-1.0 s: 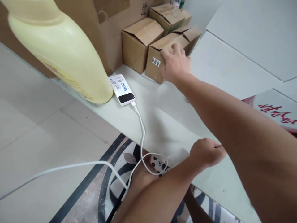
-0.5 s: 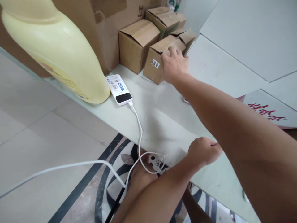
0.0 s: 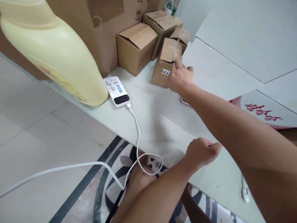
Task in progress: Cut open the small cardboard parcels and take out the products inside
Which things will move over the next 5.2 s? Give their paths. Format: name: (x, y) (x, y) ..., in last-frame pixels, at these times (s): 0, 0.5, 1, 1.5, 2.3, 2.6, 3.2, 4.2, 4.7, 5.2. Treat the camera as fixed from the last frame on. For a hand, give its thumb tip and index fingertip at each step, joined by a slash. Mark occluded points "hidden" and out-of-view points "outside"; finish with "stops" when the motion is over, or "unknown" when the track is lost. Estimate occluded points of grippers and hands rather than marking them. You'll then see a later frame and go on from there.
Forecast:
small brown cardboard parcel with barcode label: (167, 62) (209, 121) (256, 172) outside stops
left hand: (218, 149)/(204, 151) (230, 191)/(219, 189) (219, 183)/(208, 182) (216, 177)/(219, 180) (222, 176)/(219, 182) (226, 199)/(219, 205) (189, 206)/(170, 209) outside outside (277, 189)/(247, 189)
right hand: (172, 73)/(173, 65) (231, 149)/(231, 133) (279, 219)/outside outside outside outside outside outside outside outside

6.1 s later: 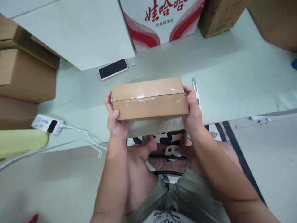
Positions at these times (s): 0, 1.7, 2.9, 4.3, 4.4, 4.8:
small brown cardboard parcel with barcode label: (149, 99) (174, 110) (173, 109) (179, 102) (179, 103) (189, 117)
white utility knife: (196, 92) hidden (235, 141) (207, 92) stops
left hand: (114, 109)/(111, 93) (143, 125)/(141, 106) (144, 125)/(140, 106) (137, 117)/(133, 114) (141, 119)/(136, 115) (143, 136)/(157, 126)

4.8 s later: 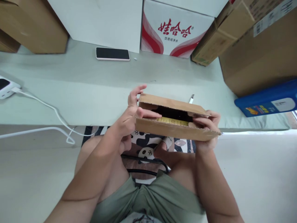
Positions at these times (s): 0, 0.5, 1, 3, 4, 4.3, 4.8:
small brown cardboard parcel with barcode label: (175, 116) (168, 119) (172, 112) (117, 78) (124, 79) stops
yellow snack box: (172, 122) (170, 130) (168, 126) (197, 132) (216, 29) (235, 76) (210, 88)
left hand: (139, 117)/(149, 117) (121, 117)/(135, 114) (128, 120)/(138, 114) (79, 119)/(74, 96) (213, 5)/(196, 28) (180, 81)/(180, 89) (179, 124)/(173, 129)
right hand: (204, 128)/(192, 121) (207, 141)/(195, 129) (213, 129)/(205, 130) (214, 143)/(220, 116) (236, 23)/(217, 40) (240, 88)/(228, 89) (213, 91)/(205, 95)

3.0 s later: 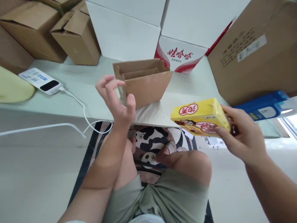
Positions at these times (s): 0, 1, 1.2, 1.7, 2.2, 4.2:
yellow snack box: (200, 118) (209, 56) (226, 86) (208, 96) (196, 70) hidden
left hand: (136, 99)/(131, 87) (207, 44)/(197, 55) (187, 87)/(186, 93) (184, 122)/(179, 126) (187, 124)/(180, 125) (166, 108)/(163, 113)
right hand: (213, 125)/(215, 105) (222, 54)/(211, 62) (230, 95)/(222, 96) (211, 99)/(205, 103) (199, 74)/(195, 75) unknown

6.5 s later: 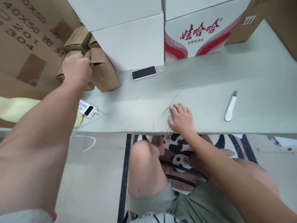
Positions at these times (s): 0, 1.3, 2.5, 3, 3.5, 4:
small brown cardboard parcel: (102, 70) (199, 92) (201, 110) (205, 113) (209, 116) (209, 116)
white utility knife: (231, 107) (231, 107) (248, 101) outside (282, 153) (292, 162)
right hand: (170, 116)/(170, 108) (237, 109)/(228, 93) (256, 103)/(253, 91) outside (256, 143)/(254, 141) (285, 156)/(250, 147)

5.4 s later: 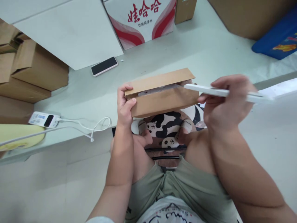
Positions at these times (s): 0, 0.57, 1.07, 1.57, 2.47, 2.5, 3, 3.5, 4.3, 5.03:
white utility knife: (225, 94) (200, 74) hidden hidden hidden hidden hidden hidden hidden hidden
left hand: (136, 102)/(130, 89) (134, 100)/(128, 89) (135, 101)/(131, 90) (138, 105)/(133, 90) (138, 104)/(133, 89) (138, 104)/(133, 88) (138, 104)/(128, 84) (138, 102)/(125, 79) (124, 102)/(120, 86) (119, 104)/(136, 105)
right hand: (245, 71)/(213, 88) (185, 86)/(191, 76) (201, 80)/(200, 69) (164, 100)/(160, 93) (163, 98)/(160, 86) (162, 99)/(159, 85) (161, 96)/(161, 75) (153, 89)/(155, 68) (209, 82)/(189, 84) (204, 101)/(186, 99)

